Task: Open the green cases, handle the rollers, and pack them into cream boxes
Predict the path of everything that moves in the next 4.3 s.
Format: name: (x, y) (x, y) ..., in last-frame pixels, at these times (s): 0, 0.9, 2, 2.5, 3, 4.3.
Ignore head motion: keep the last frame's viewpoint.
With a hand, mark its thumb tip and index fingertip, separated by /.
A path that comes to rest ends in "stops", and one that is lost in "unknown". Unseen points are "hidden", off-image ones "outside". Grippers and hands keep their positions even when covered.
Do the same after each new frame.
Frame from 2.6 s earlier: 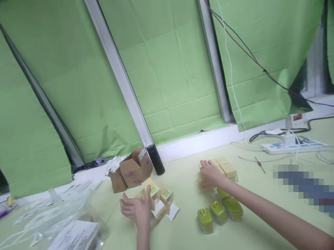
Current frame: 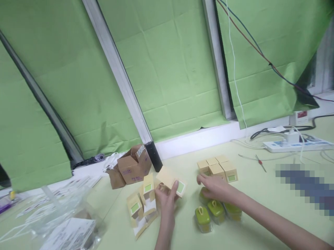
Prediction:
cream box with green label: (171, 182) (141, 191) stops
cream box with green label: (203, 167) (201, 165) (182, 181) (180, 183) (169, 174) (165, 183)
cream box with green label: (218, 172) (218, 172) (218, 172) (218, 172) (216, 167) (210, 188)
green roller case: hidden hidden (201, 171) (205, 177) (209, 184) (209, 184)
left hand: (175, 182)/(165, 180) (173, 174)/(159, 163) (181, 193)/(174, 180) (182, 182)/(184, 181) (173, 174)/(155, 173) (205, 198)/(206, 178)
right hand: (206, 189)/(198, 187) (196, 164)/(194, 160) (206, 169)/(203, 171) (196, 188)/(185, 186) (217, 171)/(210, 162) (227, 201)/(227, 203)

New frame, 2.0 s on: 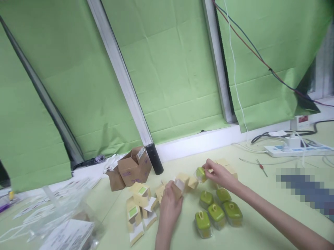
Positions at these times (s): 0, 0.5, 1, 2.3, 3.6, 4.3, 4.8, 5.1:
cream box with green label: (182, 183) (180, 185) (169, 177) (165, 185) (165, 185) hidden hidden hidden
cream box with green label: (218, 175) (218, 175) (217, 171) (211, 191) (188, 181) (167, 183) hidden hidden
cream box with green label: hidden (216, 170) (216, 170) (216, 170) (216, 170) (214, 173) (197, 186) (199, 186)
green roller case: (201, 174) (206, 180) (210, 187) stops
left hand: (181, 196)/(174, 183) (182, 184)/(184, 183) (173, 177)/(156, 175) (206, 202)/(206, 181) (193, 182)/(195, 181) (178, 181)/(166, 173) (196, 195)/(193, 178) (195, 196)/(198, 183)
right hand: (206, 172)/(204, 174) (197, 191)/(185, 189) (218, 174)/(211, 165) (228, 204)/(228, 207) (210, 194)/(196, 193) (219, 181)/(216, 172) (205, 188)/(208, 185) (207, 184)/(207, 188)

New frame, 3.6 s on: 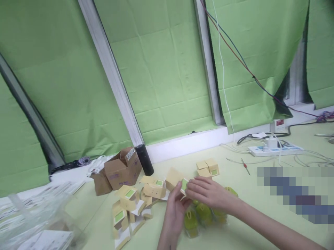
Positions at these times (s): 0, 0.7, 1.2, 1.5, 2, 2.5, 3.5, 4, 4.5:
cream box with green label: (177, 183) (156, 186) hidden hidden hidden hidden hidden hidden hidden
cream box with green label: (204, 173) (202, 174) (185, 188) (187, 187) (169, 181) (173, 182) (159, 185) stops
cream box with green label: (201, 165) (201, 165) (201, 165) (201, 165) (201, 165) (201, 165) (184, 187) (196, 195) (178, 187)
left hand: (182, 183)/(184, 182) (168, 183)/(156, 175) (185, 196)/(182, 180) (184, 198)/(187, 184) (173, 182)/(165, 181) (171, 178)/(170, 179) (186, 196)/(180, 180) (187, 201)/(194, 189) (182, 184)/(170, 179)
right hand: (198, 195)/(184, 195) (208, 182)/(205, 173) (194, 189)/(196, 186) (196, 185)/(196, 189) (208, 177)/(204, 171) (191, 184)/(182, 184) (197, 193)/(194, 190) (203, 196)/(197, 198) (225, 162)/(225, 162)

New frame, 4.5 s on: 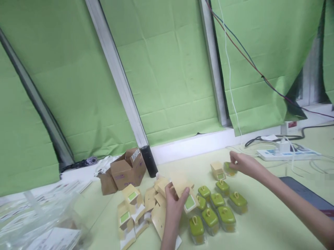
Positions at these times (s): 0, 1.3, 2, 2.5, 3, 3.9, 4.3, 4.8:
cream box with green label: (183, 191) (166, 182) hidden hidden hidden hidden hidden hidden
cream box with green label: (218, 170) (213, 168) (203, 194) (191, 189) (152, 185) (149, 198) stops
green roller case: (197, 228) (197, 228) (197, 228) (197, 228) (197, 228) (197, 232) (199, 245) (237, 208)
green roller case: (210, 219) (210, 219) (210, 219) (210, 219) (210, 219) hidden hidden (258, 217)
green roller case: (230, 169) (239, 189) stops
green roller case: hidden hidden hidden (199, 182) (219, 176) stops
left hand: (187, 188)/(175, 182) (187, 177)/(176, 162) (188, 203)/(197, 187) (186, 201)/(185, 182) (162, 187)/(147, 181) outside/(187, 207) outside/(187, 210) (190, 236)/(185, 216)
right hand: (231, 165)/(232, 166) (213, 170)/(211, 163) (211, 190)/(203, 189) (205, 175)/(204, 179) (213, 172)/(211, 168) (190, 235)/(194, 227) (192, 239)/(198, 240) (232, 199)/(240, 204)

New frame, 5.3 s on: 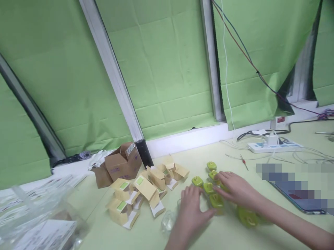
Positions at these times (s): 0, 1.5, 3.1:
green roller case: (197, 182) (197, 182) (200, 192)
left hand: (213, 212)/(203, 197) outside/(200, 214) (191, 218)/(182, 196)
right hand: (215, 188)/(216, 185) (202, 197)/(202, 204) (190, 192)/(189, 191)

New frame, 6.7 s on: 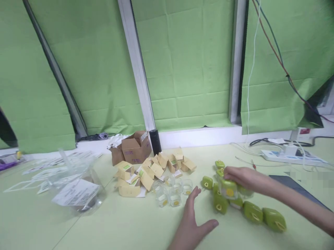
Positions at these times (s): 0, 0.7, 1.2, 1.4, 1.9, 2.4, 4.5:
green roller case: (229, 187) (172, 200) (216, 164) (239, 174) (243, 179) stops
green roller case: (220, 165) (220, 165) (220, 165) (220, 165) (219, 162) (214, 160) hidden
clear plastic cover: hidden (166, 222) (154, 219) (150, 219) hidden hidden hidden
clear plastic cover: hidden (181, 218) (169, 217) (165, 217) (165, 205) hidden hidden
left hand: (215, 227)/(197, 190) (178, 222)/(165, 215) unknown
right hand: (226, 175)/(230, 184) (175, 189)/(176, 197) (217, 158)/(219, 164) (239, 167)/(244, 172) (216, 165)/(215, 161) (211, 160)/(210, 157) (245, 166)/(245, 163)

